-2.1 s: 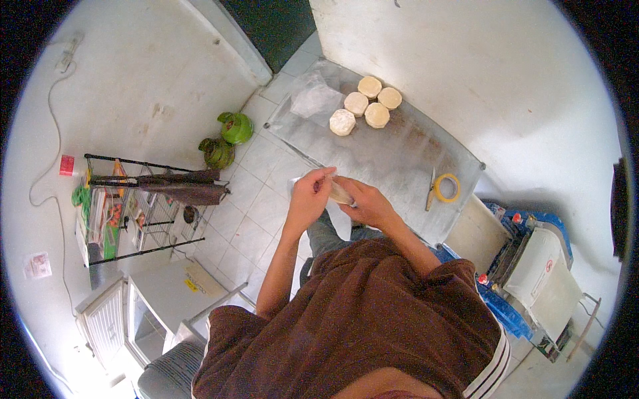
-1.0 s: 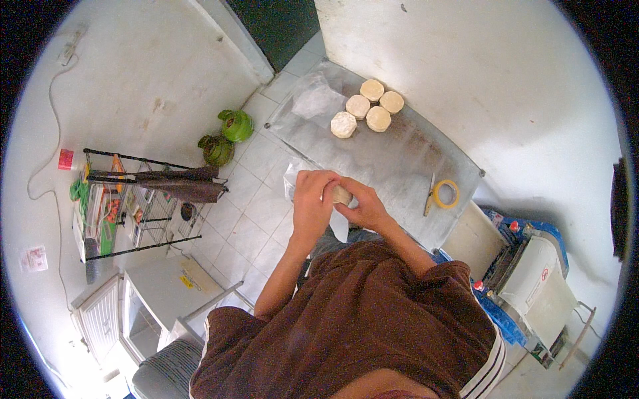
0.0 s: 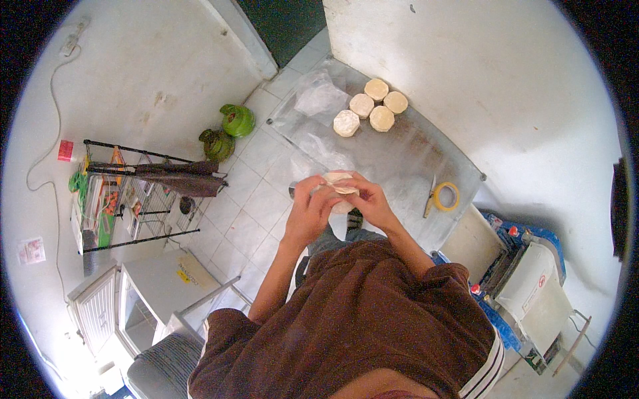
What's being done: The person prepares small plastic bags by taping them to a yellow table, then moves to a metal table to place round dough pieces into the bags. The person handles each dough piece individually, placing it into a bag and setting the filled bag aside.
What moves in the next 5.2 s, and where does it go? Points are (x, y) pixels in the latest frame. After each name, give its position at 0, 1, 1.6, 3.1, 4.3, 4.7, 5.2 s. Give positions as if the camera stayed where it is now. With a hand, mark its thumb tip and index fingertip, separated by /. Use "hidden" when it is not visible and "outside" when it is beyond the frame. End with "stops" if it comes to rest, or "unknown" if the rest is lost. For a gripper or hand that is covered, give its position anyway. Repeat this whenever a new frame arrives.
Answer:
stack of round dough wrappers: (340, 190) (352, 207) (343, 207) (377, 203) (364, 196) (364, 209) (351, 188)
small clear plastic bag: (315, 165) (319, 182) (325, 180) (319, 173) (333, 172) (339, 183) (332, 196)
left hand: (336, 199)/(333, 186) (300, 178)/(300, 175) (316, 187)/(316, 181) (279, 155)/(293, 151) (325, 182)/(317, 167) (334, 187)/(328, 168) (328, 192)/(328, 174)
right hand: (344, 197)/(335, 186) (355, 209)/(345, 173) (344, 211)/(336, 195) (378, 209)/(358, 175) (365, 201)/(350, 169) (366, 214)/(352, 179) (352, 190)/(356, 156)

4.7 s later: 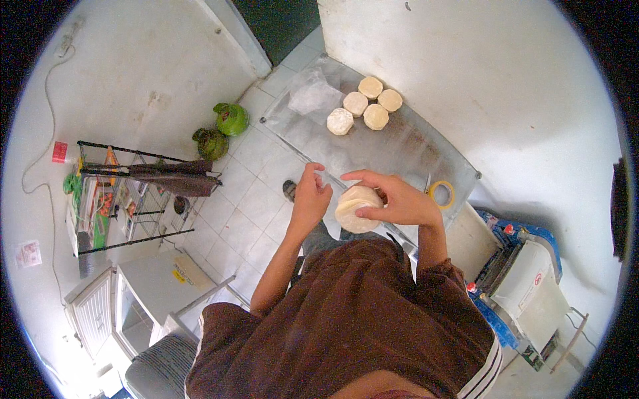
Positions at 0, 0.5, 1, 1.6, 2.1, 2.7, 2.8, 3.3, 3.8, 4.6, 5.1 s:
stack of round dough wrappers: (358, 208) (345, 187) (339, 187) (341, 183) (338, 168) (346, 157) (350, 155) (342, 159) (340, 172) (342, 174) (338, 180)
small clear plastic bag: (332, 183) (326, 195) (323, 185) (305, 169) (303, 155) (330, 143) (341, 143) (339, 151) (339, 165) (337, 171) (334, 176)
left hand: (328, 186)/(322, 168) (322, 191)/(321, 173) (321, 181)/(315, 174) (328, 176)/(322, 172) (342, 182)/(335, 174) (343, 183)/(343, 173) (345, 186)/(346, 177) (361, 204)/(360, 192) (310, 159)/(311, 157) (310, 172)/(319, 172) (310, 171)/(316, 175)
right hand: (360, 214)/(346, 178) (346, 189)/(350, 155) (337, 194)/(343, 165) (332, 187)/(346, 161) (344, 173)/(360, 158) (347, 173)/(373, 156) (347, 171)/(375, 157) (346, 168)/(365, 148) (354, 173)/(367, 143) (351, 166)/(364, 138) (354, 168)/(358, 138)

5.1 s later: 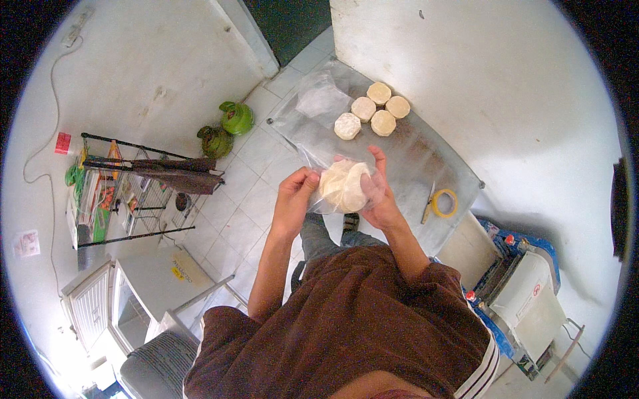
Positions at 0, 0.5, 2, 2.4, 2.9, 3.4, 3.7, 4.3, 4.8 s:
stack of round dough wrappers: (345, 186) (344, 184) (336, 191) (332, 197) (338, 198) (366, 179) (377, 178) (383, 179) (383, 179)
small clear plastic bag: (341, 182) (343, 182) (340, 187) (337, 192) (343, 190) (370, 174) (381, 174) stops
left hand: (317, 175)/(324, 179) (320, 177)/(329, 172) (339, 190)/(336, 182) (337, 191)/(332, 183) (341, 192)/(338, 187) (369, 170)/(372, 170) (377, 174)/(362, 178) (377, 169)/(367, 146) (376, 169)/(380, 151)
right hand: (363, 174)/(367, 145) (362, 174)/(366, 142) (349, 186)/(350, 161) (361, 176)/(365, 161) (357, 182)/(359, 181) (378, 164)/(380, 164) (388, 164)/(393, 162) (396, 182)/(399, 183) (394, 186)/(399, 185)

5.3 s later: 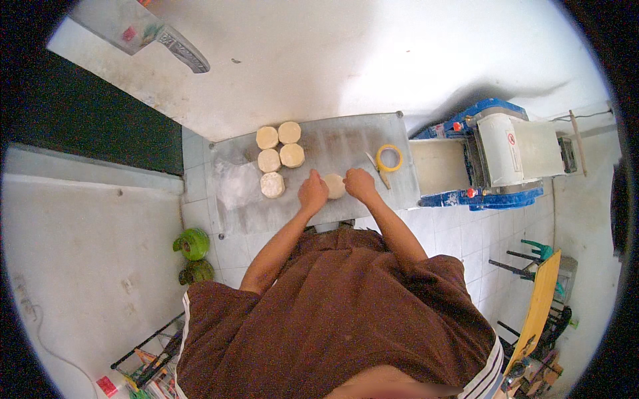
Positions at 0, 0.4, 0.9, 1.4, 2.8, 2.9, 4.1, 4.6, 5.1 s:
stack of round dough wrappers: (333, 186) (344, 164) (345, 157) stops
small clear plastic bag: (333, 184) (344, 162) (343, 153) stops
small clear plastic bag: hidden hidden hidden (227, 188) (281, 221) (281, 221) (279, 215) (286, 210) (287, 193)
left hand: (322, 181)/(316, 177) (331, 160)/(326, 157) (244, 187)/(230, 187) (226, 194)/(222, 196) (254, 206)/(260, 207) (254, 208)/(259, 208) (265, 214)/(249, 210) (271, 218)/(259, 202) (289, 203)/(274, 187)
right hand: (346, 181)/(350, 180) (356, 159)/(361, 158) (380, 171)/(384, 174) (392, 191)/(392, 192) (295, 205)/(285, 198) (296, 205)/(287, 202) (284, 200)/(284, 192) (291, 201)/(287, 188) (293, 208)/(274, 191)

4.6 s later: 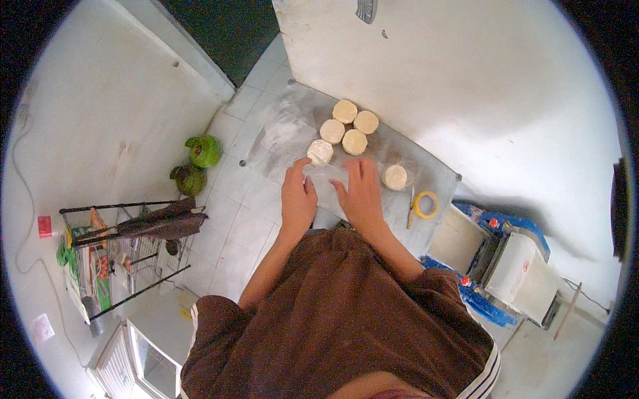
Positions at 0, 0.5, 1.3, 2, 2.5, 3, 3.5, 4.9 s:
stack of round dough wrappers: (319, 153) (319, 153) (319, 153) (319, 153) (334, 160) (306, 181) (295, 188) (295, 175)
small clear plastic bag: (326, 186) (334, 171) (328, 175) (278, 152) (247, 189) (281, 220) (294, 213) (292, 207)
left hand: (306, 181)/(307, 161) (333, 181)/(331, 158) (318, 183)/(319, 163) (265, 155)/(269, 144) (247, 175)/(247, 176) (276, 208)/(282, 204) (286, 193)/(291, 192) (284, 182)/(290, 181)
right hand: (336, 181)/(342, 168) (328, 186)/(322, 161) (320, 190)/(315, 164) (299, 172)/(295, 162) (332, 156)/(344, 151) (301, 182)/(309, 167) (293, 192)/(303, 179) (295, 178)/(294, 172)

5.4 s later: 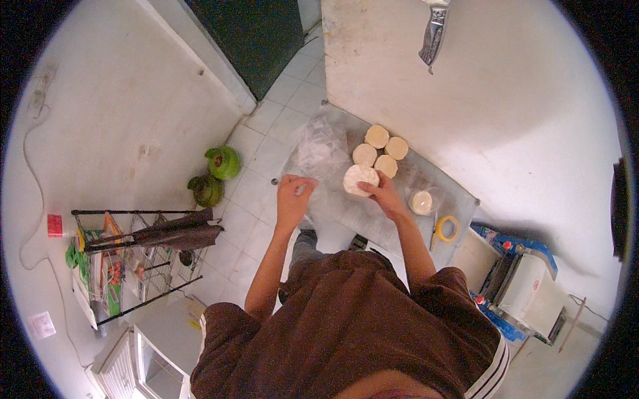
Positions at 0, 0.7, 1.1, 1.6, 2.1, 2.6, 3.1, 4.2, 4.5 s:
stack of round dough wrappers: (360, 181) (327, 195) (318, 206) (325, 197) (332, 188) (325, 188) (329, 197) (318, 195) (315, 191)
small clear plastic bag: (318, 203) (313, 206) (304, 210) (303, 182) (327, 177) (325, 184) (330, 191) (320, 199) (320, 197)
left hand: (311, 185)/(310, 182) (301, 189)/(303, 182) (300, 191)/(303, 189) (331, 195)/(327, 185) (312, 184)/(296, 166) (300, 183)/(302, 177) (304, 184)/(307, 184) (294, 196)/(302, 190) (312, 206)/(308, 185)
right hand: (360, 183)/(363, 174) (327, 211)/(331, 183) (324, 219)/(317, 195) (320, 209)/(323, 195) (328, 201)/(337, 177) (324, 202)/(327, 175) (335, 209)/(330, 178) (323, 207)/(317, 178) (322, 200)/(319, 176)

